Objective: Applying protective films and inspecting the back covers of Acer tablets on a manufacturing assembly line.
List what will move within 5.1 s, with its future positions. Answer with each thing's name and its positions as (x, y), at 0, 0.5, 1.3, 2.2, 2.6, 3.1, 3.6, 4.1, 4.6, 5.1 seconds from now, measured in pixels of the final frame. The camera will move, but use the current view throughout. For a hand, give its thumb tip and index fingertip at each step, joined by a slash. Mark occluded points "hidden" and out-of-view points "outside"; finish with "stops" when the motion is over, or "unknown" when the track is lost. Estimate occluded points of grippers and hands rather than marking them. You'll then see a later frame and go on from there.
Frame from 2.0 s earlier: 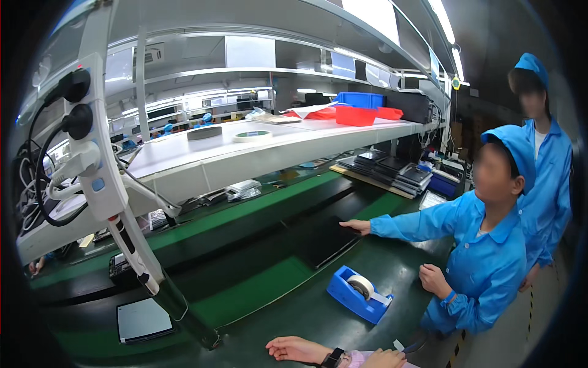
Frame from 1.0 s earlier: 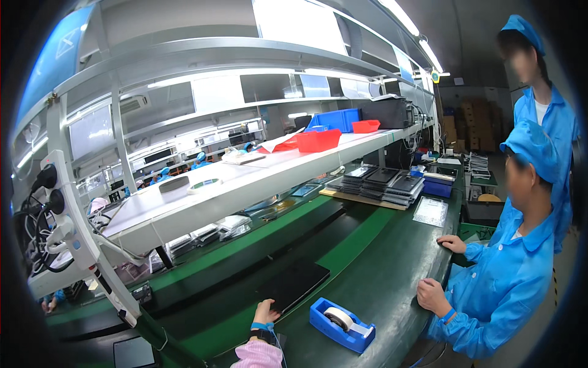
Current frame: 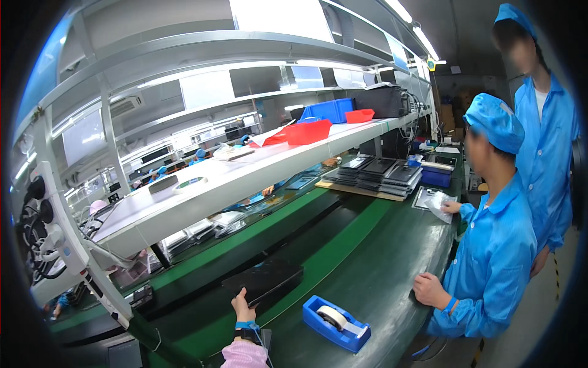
black Acer tablet: (263, 281) (253, 357) outside outside outside outside outside outside outside outside
left hand: (244, 288)/(243, 288) outside outside outside outside outside outside outside stops

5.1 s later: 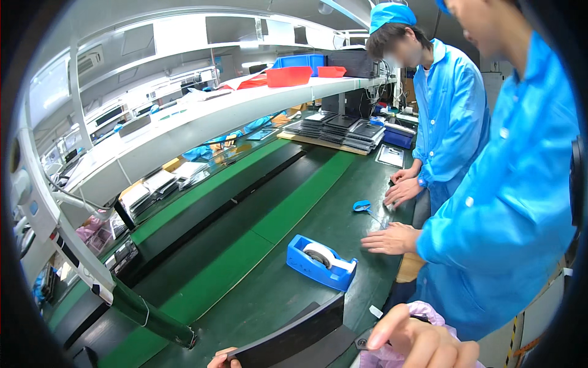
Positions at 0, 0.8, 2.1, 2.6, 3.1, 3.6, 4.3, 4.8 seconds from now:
small piece of white tape: hidden hidden hidden (340, 264) (337, 257) (348, 266) (348, 266) (374, 254)
right hand: outside outside (356, 268)/(354, 248) (343, 261)/(347, 261) (343, 254)/(345, 249) (358, 264)/(361, 262) (357, 269)/(355, 270) (381, 265)/(378, 248)

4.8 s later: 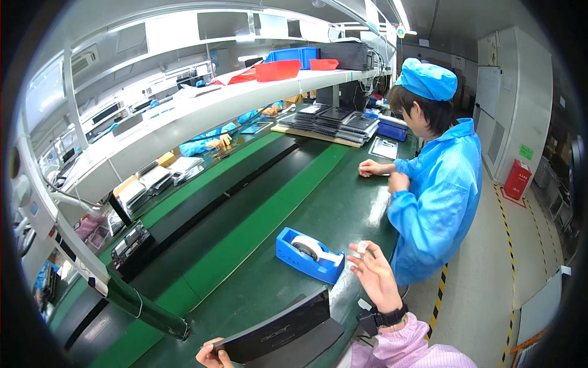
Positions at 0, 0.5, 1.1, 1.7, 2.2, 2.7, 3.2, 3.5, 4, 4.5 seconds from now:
black Acer tablet: (277, 333) (277, 334) (283, 334) (289, 331) (288, 329) (287, 331) stops
small piece of white tape: (361, 248) (332, 279) (336, 280) (343, 279) (336, 271) (324, 268) (342, 253) (315, 273) (307, 276) (339, 272)
right hand: (367, 259)/(365, 242) (323, 304)/(339, 260) (325, 311)/(341, 264) (340, 302)/(344, 261) (329, 299)/(329, 256) (319, 289)/(326, 242) (342, 281)/(348, 236) (319, 299)/(310, 258) (309, 305)/(304, 265) (330, 307)/(346, 256)

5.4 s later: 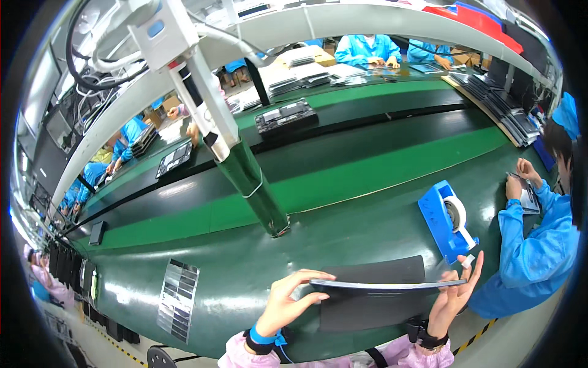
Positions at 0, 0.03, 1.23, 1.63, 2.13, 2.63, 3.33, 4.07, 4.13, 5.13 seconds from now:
black Acer tablet: (386, 287) (384, 288) (386, 291) (363, 290) (355, 292) (386, 286) (385, 284) (375, 303) (376, 302) (375, 298)
small piece of white tape: (468, 261) (467, 262) (468, 265) (481, 275) (464, 291) (474, 257) (478, 255) (473, 258) (475, 257) (468, 244)
left hand: (327, 296)/(325, 276) (328, 296)/(326, 277) (325, 288)/(323, 280) (306, 280)/(312, 273) (297, 284)/(297, 270) (294, 279)/(294, 271) (300, 283)/(290, 263) (302, 295)/(293, 274) (301, 296)/(291, 276) (321, 285)/(314, 272)
right hand: (455, 281)/(481, 253) (455, 281)/(481, 254) (465, 285)/(475, 254) (476, 285)/(484, 273) (463, 293)/(468, 289) (429, 288)/(480, 254) (431, 285)/(482, 253) (430, 290)/(476, 260) (431, 289)/(478, 259) (433, 277)/(472, 246)

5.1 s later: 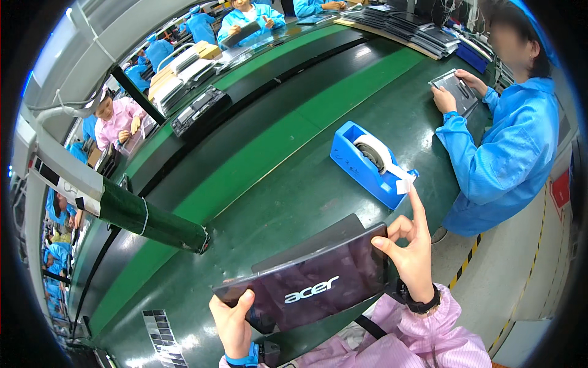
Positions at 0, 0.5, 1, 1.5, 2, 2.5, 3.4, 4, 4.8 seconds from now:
black Acer tablet: (308, 287) (311, 264) (310, 265) (311, 264) (311, 265) (312, 263) stops
small piece of white tape: (403, 186) (374, 187) (391, 230) (310, 285) (303, 279) (289, 310) (297, 307) (392, 267) (394, 268)
left hand: (248, 291)/(238, 280) (253, 261)/(241, 243) (263, 319)/(262, 309) (267, 317)/(276, 323) (273, 320)/(276, 325) (268, 318)/(271, 324) (265, 314)/(266, 321) (270, 313)/(265, 318) (269, 313)/(269, 315)
right hand: (372, 240)/(410, 185) (364, 229)/(378, 181) (379, 271)/(395, 225) (328, 312)/(311, 291) (317, 309)/(305, 283) (312, 321)/(287, 309) (313, 318)/(299, 306) (378, 288)/(398, 265) (389, 275)/(396, 266)

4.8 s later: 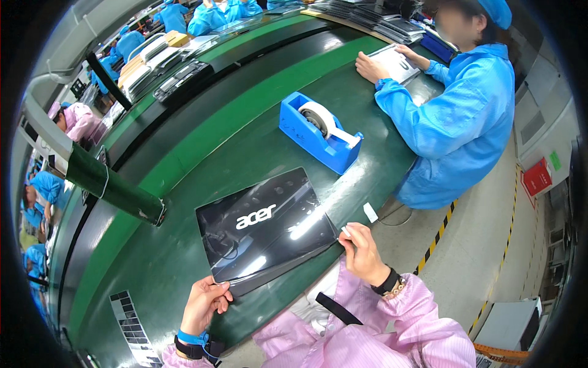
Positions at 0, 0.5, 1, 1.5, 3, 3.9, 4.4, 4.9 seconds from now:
black Acer tablet: (265, 226) (264, 229) (265, 229) (266, 229) (257, 241) (263, 247) (255, 245) (254, 253)
small piece of white tape: (346, 231) (334, 260) (353, 186) (331, 185) (335, 169) (338, 166) (338, 177) hidden
left hand: (224, 283)/(224, 286) (224, 285)/(224, 289) (216, 287)/(214, 277) (229, 248)/(206, 233) (195, 264)/(183, 258) (199, 270)/(202, 269) (208, 268)/(195, 255) (191, 275)/(183, 256)
right hand: (343, 240)/(347, 227) (346, 252)/(331, 254) (343, 228)/(362, 183) (322, 220)/(336, 182) (311, 214)/(340, 172) (326, 199)/(350, 168) (317, 215)/(345, 179) unknown

